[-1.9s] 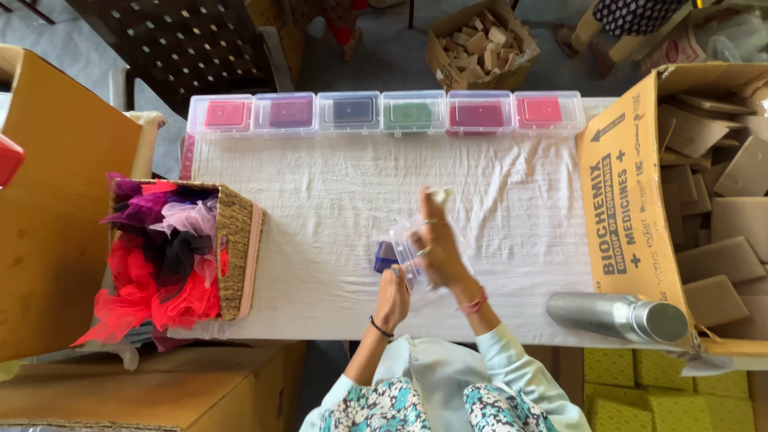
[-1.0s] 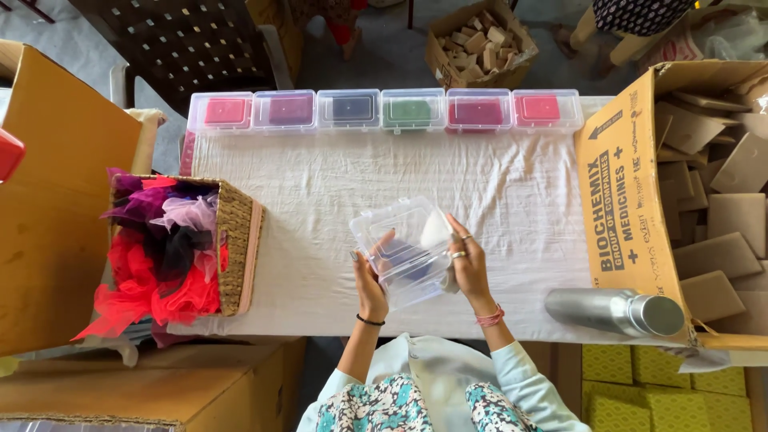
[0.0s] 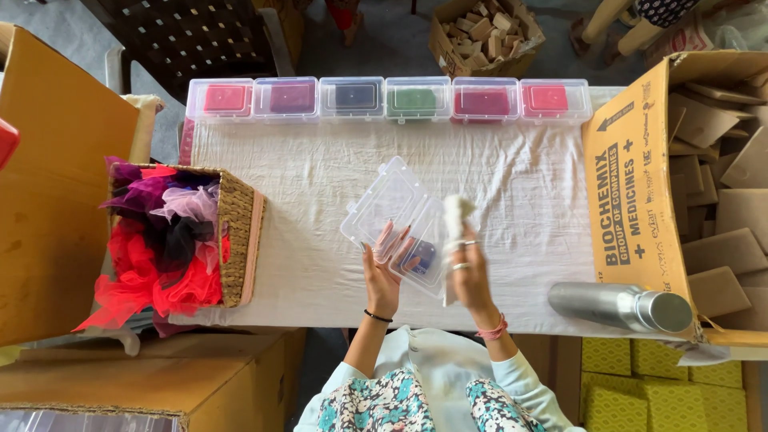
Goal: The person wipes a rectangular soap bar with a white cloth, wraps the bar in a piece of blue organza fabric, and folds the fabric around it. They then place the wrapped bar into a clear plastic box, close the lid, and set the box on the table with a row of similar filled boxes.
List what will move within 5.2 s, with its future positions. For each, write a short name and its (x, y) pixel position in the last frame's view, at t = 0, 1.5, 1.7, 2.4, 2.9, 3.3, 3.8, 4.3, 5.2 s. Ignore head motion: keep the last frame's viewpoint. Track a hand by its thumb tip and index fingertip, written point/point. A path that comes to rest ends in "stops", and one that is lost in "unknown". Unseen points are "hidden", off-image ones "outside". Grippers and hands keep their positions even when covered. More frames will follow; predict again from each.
clear plastic box with hinged lid: (410, 244) (338, 220) (338, 235) (332, 229) (332, 229) (332, 229) (394, 231) stops
white cloth: (455, 230) (502, 247) stops
soap bar in blue organza: (414, 256) (401, 240) (397, 243) (404, 244) (346, 219) (315, 229) (386, 229) (392, 230) (392, 224)
left hand: (365, 244)/(391, 224) (298, 212)/(310, 212) (301, 220)/(291, 227) (393, 254)/(380, 240) (348, 246)/(338, 229) (338, 257)/(320, 242) (390, 255)/(377, 238) (393, 250)/(376, 232) (362, 256)/(358, 240)
right hand: (463, 245)/(457, 227) (419, 248)/(431, 225) (415, 255)/(437, 236) (425, 258)/(432, 248) (388, 228)/(385, 210) (361, 224)/(349, 209) (426, 240)/(427, 221) (422, 232)/(423, 222) (427, 243)/(419, 227)

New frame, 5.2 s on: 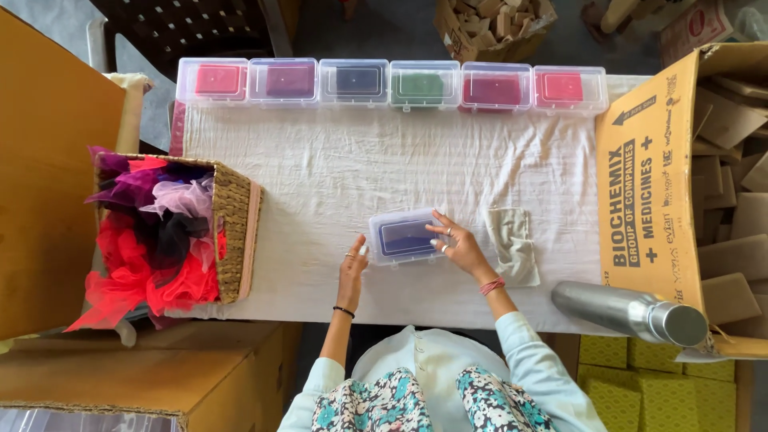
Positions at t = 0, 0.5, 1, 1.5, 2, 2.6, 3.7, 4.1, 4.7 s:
clear plastic box with hinged lid: (404, 236) (408, 239) (409, 240) (411, 240) (409, 241) (410, 234) (414, 226) (521, 164) (559, 151)
soap bar in blue organza: (407, 238) (409, 240) (410, 241) (410, 242) (408, 242) (410, 235) (414, 228) (516, 168) (555, 153)
left hand: (366, 254)/(362, 237) (382, 260)/(372, 243) (381, 262)/(373, 243) (382, 262)/(373, 244) (381, 263)/(373, 245) (387, 262)/(374, 251) (408, 254)/(405, 252) (388, 276)/(373, 251) (384, 276)/(372, 252)
right hand: (434, 243)/(426, 226) (427, 263)/(425, 231) (423, 269)/(424, 231) (425, 265)/(424, 238) (425, 265)/(422, 240) (426, 262)/(426, 235) (444, 246)/(439, 245) (543, 190)/(539, 193) (585, 167)/(583, 171)

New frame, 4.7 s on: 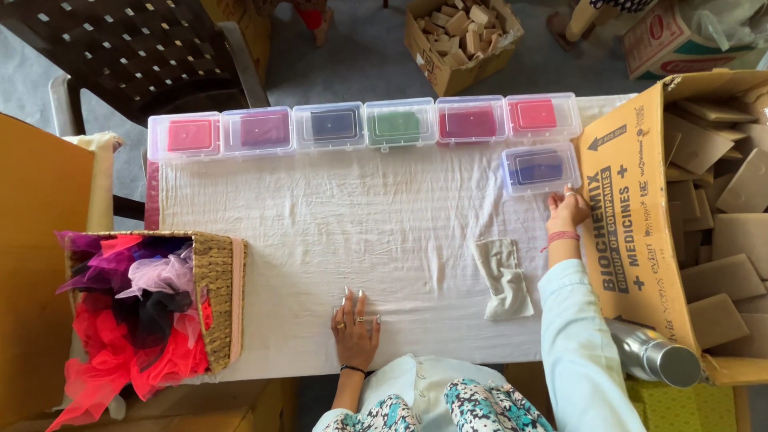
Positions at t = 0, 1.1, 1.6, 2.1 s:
right hand: (567, 182)/(566, 185) (506, 192)/(541, 165) (510, 200)/(543, 165) (660, 142)/(690, 125)

